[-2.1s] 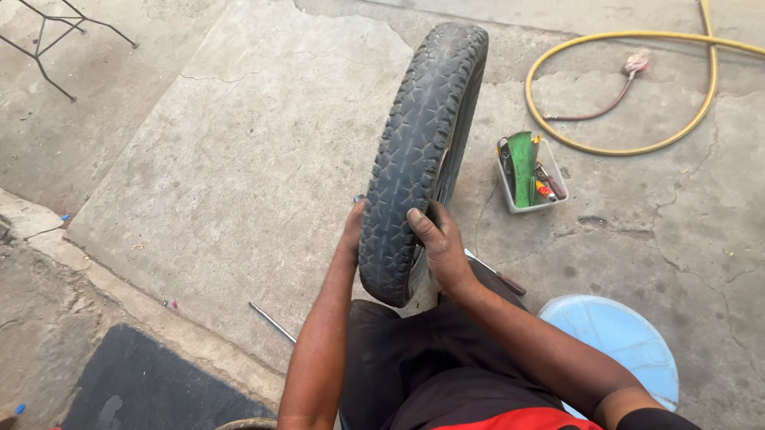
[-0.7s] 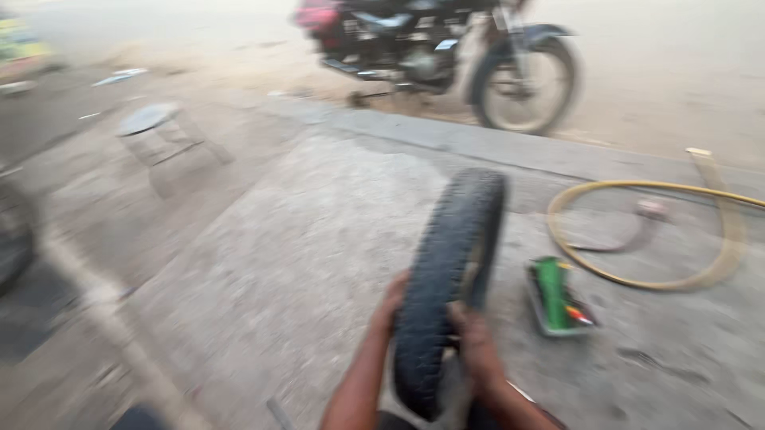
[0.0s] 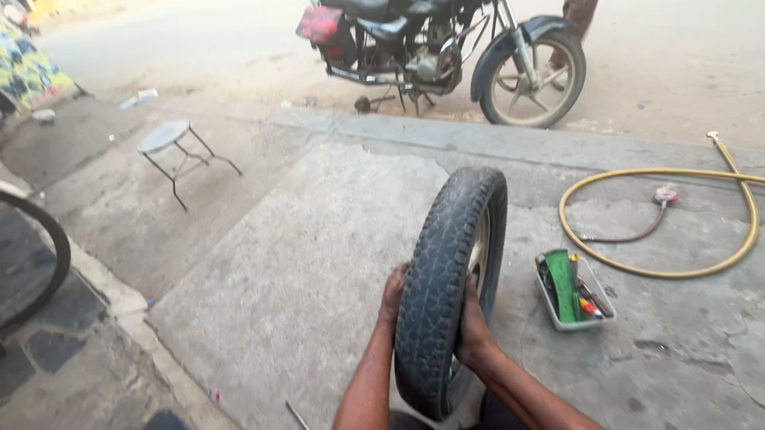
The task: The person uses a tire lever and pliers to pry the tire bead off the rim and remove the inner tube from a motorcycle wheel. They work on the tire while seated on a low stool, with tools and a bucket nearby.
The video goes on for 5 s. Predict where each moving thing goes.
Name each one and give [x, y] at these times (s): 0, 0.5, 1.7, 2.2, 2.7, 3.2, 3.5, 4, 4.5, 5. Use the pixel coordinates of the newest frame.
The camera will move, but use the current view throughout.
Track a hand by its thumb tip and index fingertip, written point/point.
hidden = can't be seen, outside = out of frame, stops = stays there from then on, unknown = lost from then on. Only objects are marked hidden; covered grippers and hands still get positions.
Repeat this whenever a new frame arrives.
motorcycle wheel with black tire: [452, 293] [450, 287] [451, 278] [449, 272] [448, 283] [458, 287] [455, 291] [469, 292] stops
left hand: [415, 268]/[426, 266] [406, 264]/[418, 259] [397, 284]/[419, 286] [399, 259]/[417, 262] [435, 269]/[399, 230] [396, 224]/[394, 211] [402, 231]/[401, 213] [411, 253]/[406, 220] [414, 254]/[401, 233] [406, 245]/[399, 230]
right hand: [476, 278]/[434, 282] [464, 283]/[428, 291] [455, 332]/[428, 319] [463, 231]/[437, 234] [479, 202]/[451, 198] [459, 225]/[448, 217] [455, 243]/[449, 229] [435, 285]/[436, 258] [489, 251]/[461, 244] [497, 243]/[448, 231]

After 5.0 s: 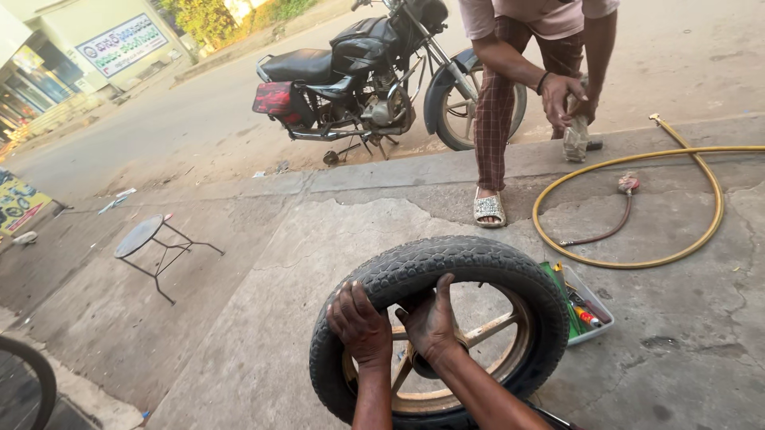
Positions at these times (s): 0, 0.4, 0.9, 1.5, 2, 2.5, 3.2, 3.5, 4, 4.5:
motorcycle wheel with black tire: [439, 334] [442, 326] [439, 320] [436, 321] [433, 324] [436, 328] [439, 324] [434, 319] [431, 300] [425, 305]
left hand: [370, 297]/[357, 285] [374, 282]/[361, 266] [371, 287]/[366, 260] [371, 291]/[365, 264] [367, 292]/[362, 266] [365, 295]/[359, 271] [371, 303]/[361, 275] [368, 305]/[357, 276] [371, 311]/[354, 281] [360, 314]/[346, 290]
right hand: [454, 278]/[410, 273] [451, 267]/[406, 263] [398, 313]/[390, 290] [381, 289]/[376, 280] [379, 297]/[375, 281] [385, 312]/[380, 294] [390, 288]/[384, 294] [385, 290]/[384, 286] [388, 300]/[385, 296] [380, 291]/[382, 293]

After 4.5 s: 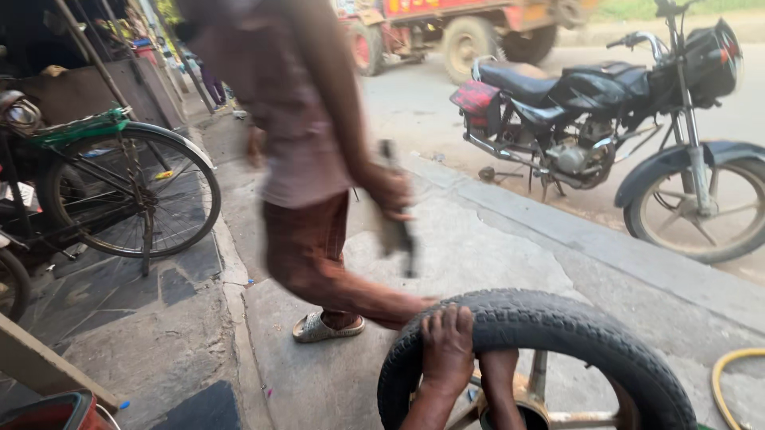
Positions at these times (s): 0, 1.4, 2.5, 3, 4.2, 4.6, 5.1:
motorcycle wheel with black tire: [532, 376] [508, 360] [521, 352] [549, 380] [548, 395] [541, 403] [529, 417]
left hand: [464, 339]/[465, 309] [460, 335]/[458, 316] [462, 328]/[449, 297] [464, 282]/[461, 305] [452, 308]/[450, 323] [495, 387]/[485, 391] [509, 384]/[508, 384]
right hand: [486, 328]/[485, 330] [486, 350]/[479, 352] [476, 352]/[469, 350] [498, 348]/[492, 352] [515, 359]/[511, 355] [515, 362]/[509, 359] [522, 382]/[513, 377]

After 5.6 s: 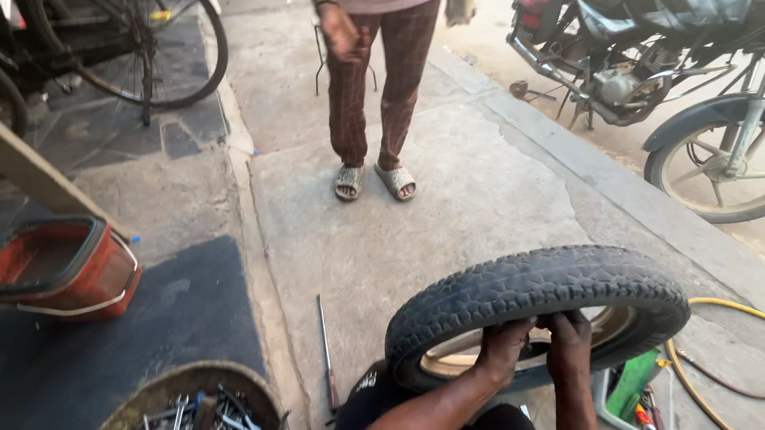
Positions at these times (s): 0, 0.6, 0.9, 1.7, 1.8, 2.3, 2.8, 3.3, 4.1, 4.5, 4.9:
motorcycle wheel with black tire: [535, 320] [530, 307] [529, 302] [536, 314] [538, 318] [549, 302] [565, 327] [564, 327] [558, 318] [570, 323] [576, 321]
left hand: [530, 320]/[529, 320] [536, 287]/[535, 286] [526, 276]/[531, 279] [537, 284]/[533, 295] [535, 280]/[531, 291] [523, 308]/[520, 292] [543, 315]/[541, 315] [539, 295]/[537, 308] [535, 298]/[525, 283] [502, 278]/[494, 286] [546, 265]/[549, 273]
right hand: [556, 319]/[548, 314] [546, 285]/[543, 284] [537, 275]/[534, 274] [547, 277]/[536, 278] [544, 274]/[534, 280] [541, 296]/[534, 299] [562, 305]/[551, 303] [559, 294]/[549, 302] [571, 279]/[555, 262] [587, 282]/[577, 260] [597, 279]/[589, 261]

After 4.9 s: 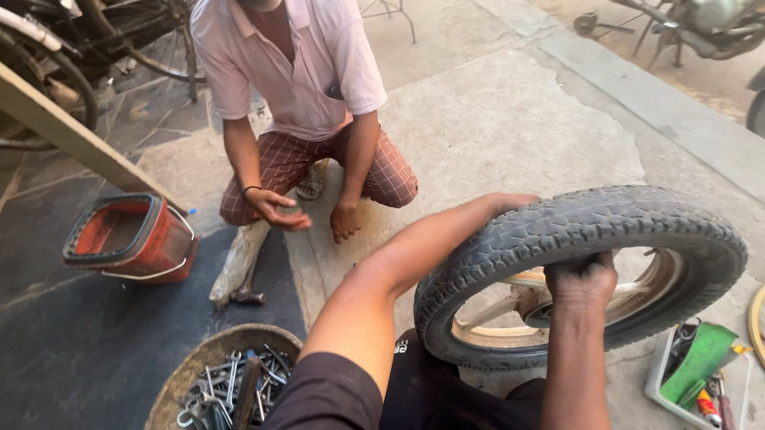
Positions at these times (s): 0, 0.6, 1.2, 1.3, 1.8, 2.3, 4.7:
motorcycle wheel with black tire: [580, 278] [581, 278] [576, 281] [582, 298] [570, 283] [567, 279] hidden
black rubber inner tube: [578, 259] [579, 267] [570, 258] [569, 257] [561, 249] [567, 255] hidden
left hand: [557, 217]/[563, 225] [553, 219]/[559, 231] [567, 271]/[545, 211] [563, 290]/[544, 219] [521, 238]/[509, 183] [542, 241]/[549, 242] [314, 354]/[304, 346]
right hand: [601, 234]/[593, 213] [612, 235]/[600, 218] [616, 251]/[596, 230] [601, 261]/[582, 240] [583, 247]/[571, 261] [577, 241]/[574, 239] unknown

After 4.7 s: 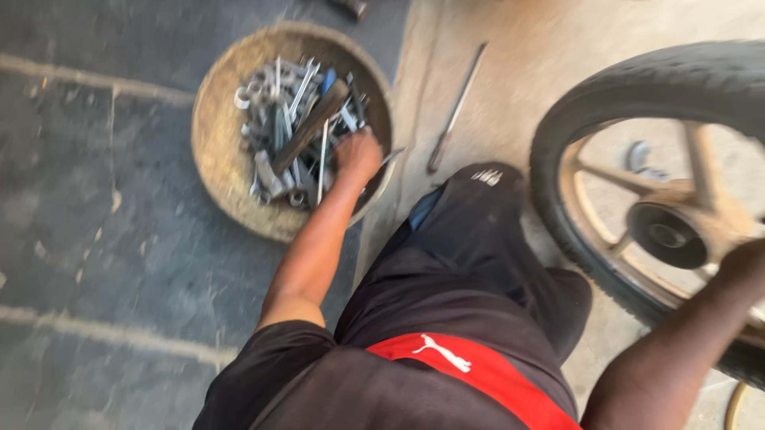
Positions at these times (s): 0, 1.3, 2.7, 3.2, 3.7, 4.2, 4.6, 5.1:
motorcycle wheel with black tire: hidden [746, 243] outside outside outside outside outside [751, 218]
metal pliers: hidden [541, 114] [700, 193] [716, 200] [720, 267] [725, 238] [747, 227] outside
left hand: [376, 142]/[368, 127] [528, 125]/[555, 95] outside/[762, 191] outside/[752, 195] outside outside/[745, 196] outside/[756, 202] [739, 191]/[721, 182]

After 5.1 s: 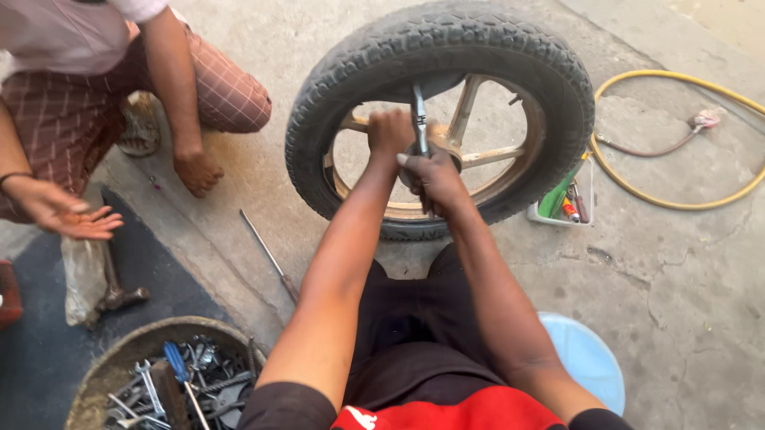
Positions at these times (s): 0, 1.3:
metal pliers: [421, 134] [437, 141]
black rubber inner tube: [416, 88] [431, 96]
left hand: [416, 121]/[406, 125] [406, 108]/[414, 115]
right hand: [401, 157]/[410, 160] [416, 171]/[423, 171]

